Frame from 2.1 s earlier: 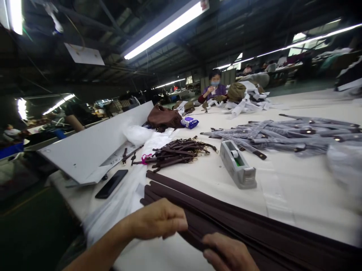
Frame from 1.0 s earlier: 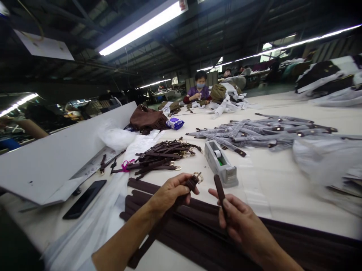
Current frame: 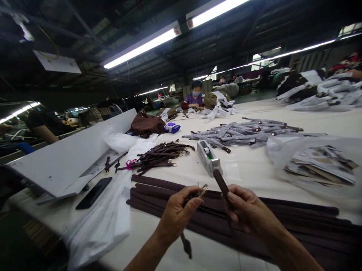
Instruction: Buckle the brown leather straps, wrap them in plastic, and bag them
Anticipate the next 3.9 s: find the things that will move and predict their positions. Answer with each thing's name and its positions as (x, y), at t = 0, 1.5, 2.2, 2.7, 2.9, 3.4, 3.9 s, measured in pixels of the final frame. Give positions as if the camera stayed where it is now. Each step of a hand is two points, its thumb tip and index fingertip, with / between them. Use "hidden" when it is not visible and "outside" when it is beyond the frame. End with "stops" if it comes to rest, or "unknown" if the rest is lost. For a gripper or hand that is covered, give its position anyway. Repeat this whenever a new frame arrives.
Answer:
long brown leather strap: (227, 199) (247, 200) (252, 223) (221, 242) (216, 200) (220, 204) (231, 229)
short brown strap with gold buckle: (184, 224) (208, 224) (220, 213) (197, 198) (189, 193) (198, 188) (202, 181)
left hand: (200, 199)/(204, 192) (223, 208)/(218, 220) (227, 215)/(220, 225) (222, 219)/(219, 222) (215, 202)/(214, 203) (216, 207)/(221, 208) (219, 213)/(222, 221)
right hand: (224, 195)/(222, 201) (249, 192)/(237, 195) (236, 217)/(227, 210) (225, 227)/(212, 221) (219, 210)/(218, 212) (216, 207)/(214, 206) (227, 222)/(242, 237)

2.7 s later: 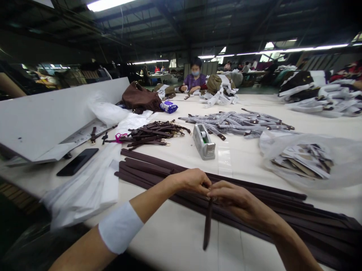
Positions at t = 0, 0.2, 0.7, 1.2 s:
long brown leather strap: (209, 215) (210, 179) (213, 183) (219, 205)
short brown strap with gold buckle: (191, 176) (183, 171) (193, 167) (198, 161)
left hand: (211, 196)/(209, 199) (207, 181)/(206, 182) (209, 185)/(212, 187) (210, 191)/(211, 198)
right hand: (217, 203)/(205, 197) (213, 188)/(211, 190) (210, 185)/(208, 184) (218, 199)/(229, 212)

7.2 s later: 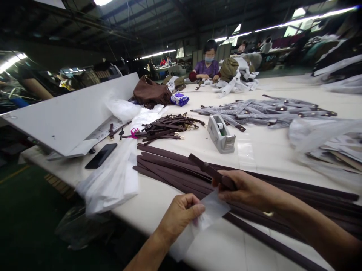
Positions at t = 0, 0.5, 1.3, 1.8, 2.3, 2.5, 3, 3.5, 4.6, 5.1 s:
long brown leather strap: (288, 224) (278, 223) hidden hidden (352, 186) (359, 187) outside hidden outside hidden
short brown strap with gold buckle: (225, 181) (222, 181) (223, 174) (235, 191) (248, 210) (243, 210) (232, 215) (237, 219) outside (234, 255)
translucent plastic sleeve: (192, 227) (185, 230) (194, 230) (193, 227) (199, 233) (208, 218) (199, 239) (200, 228) outside outside
left hand: (208, 207)/(201, 212) (203, 199)/(201, 205) (205, 204)/(202, 210) (201, 207)/(198, 212) (213, 211)/(213, 216) (212, 211)/(214, 216) (210, 207)/(207, 216) (213, 237)/(214, 212) (228, 254)/(223, 260) (211, 240)/(212, 242)
right hand: (222, 197)/(216, 191) (215, 197)/(219, 201) (225, 183)/(220, 183) unknown

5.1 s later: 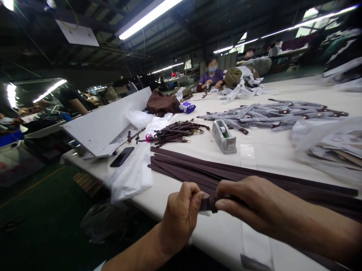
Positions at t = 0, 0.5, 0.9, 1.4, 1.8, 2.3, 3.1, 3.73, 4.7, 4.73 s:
long brown leather strap: hidden hidden hidden hidden hidden (295, 184) (292, 172) (292, 174) stops
short brown strap with gold buckle: (215, 203) (218, 180) (210, 186) (206, 193) (210, 195) (218, 195) (214, 193) (206, 195) (201, 201) (200, 201)
translucent plastic sleeve: (195, 218) (190, 218) (177, 204) (199, 194) (201, 200) (203, 198) (199, 195) (196, 199) (191, 205) (191, 204)
left hand: (201, 195)/(202, 198) (194, 186)/(196, 179) (182, 211)/(178, 188) (196, 196)/(198, 198) (206, 198)/(202, 206) (210, 199)/(206, 197) (199, 189)/(202, 190) (202, 200)/(201, 202) (196, 197)/(198, 198) (195, 196)/(197, 193)
right hand: (217, 209)/(223, 209) (219, 186)/(209, 188) (217, 191)/(213, 195) (213, 191)/(192, 173) (222, 190)/(193, 165) (226, 188)/(226, 191) (224, 181)/(220, 185) (218, 184)/(215, 189) (213, 191)/(211, 196) (212, 191)/(210, 196)

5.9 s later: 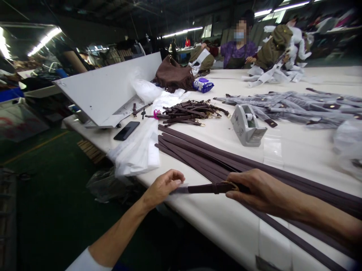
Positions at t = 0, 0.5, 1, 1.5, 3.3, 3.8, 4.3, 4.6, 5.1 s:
long brown leather strap: hidden hidden hidden outside hidden (217, 167) (195, 169) (183, 178) (171, 207)
short brown strap with gold buckle: (195, 189) (196, 192) (202, 196) (222, 201) hidden hidden hidden hidden hidden
translucent plastic sleeve: (176, 191) (173, 204) (175, 198) (159, 218) (164, 218) (164, 216) (161, 215) (169, 208) (172, 211)
left hand: (181, 182)/(183, 179) (187, 192)/(184, 192) (202, 184)/(200, 187) (218, 206)/(222, 206) (205, 195)/(196, 169) (201, 192)/(194, 171) (201, 188)/(191, 168) (192, 185)/(188, 160) (176, 153)/(178, 153)
right hand: (228, 194)/(237, 195) (232, 190)/(241, 193) (224, 205)/(228, 204) (231, 197)/(249, 212) unknown

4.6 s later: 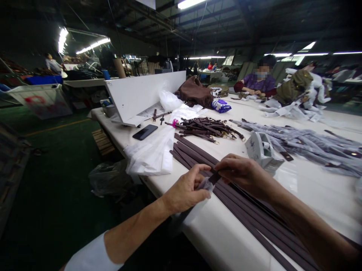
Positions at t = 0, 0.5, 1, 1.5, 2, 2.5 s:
long brown leather strap: (206, 187) (196, 211) (212, 244) (217, 219) (212, 177) (217, 181)
translucent plastic sleeve: (189, 212) (196, 214) (212, 244) (214, 217) (215, 182) (236, 197)
left hand: (215, 195)/(212, 171) (207, 162)/(206, 163) (236, 184)/(222, 181) (230, 188)/(215, 225) (275, 168)/(290, 159) (218, 193)/(218, 173)
right hand: (217, 175)/(212, 173) (204, 181)/(196, 181) (206, 197)/(214, 190) (228, 213)/(221, 214) (212, 198)/(203, 201) unknown

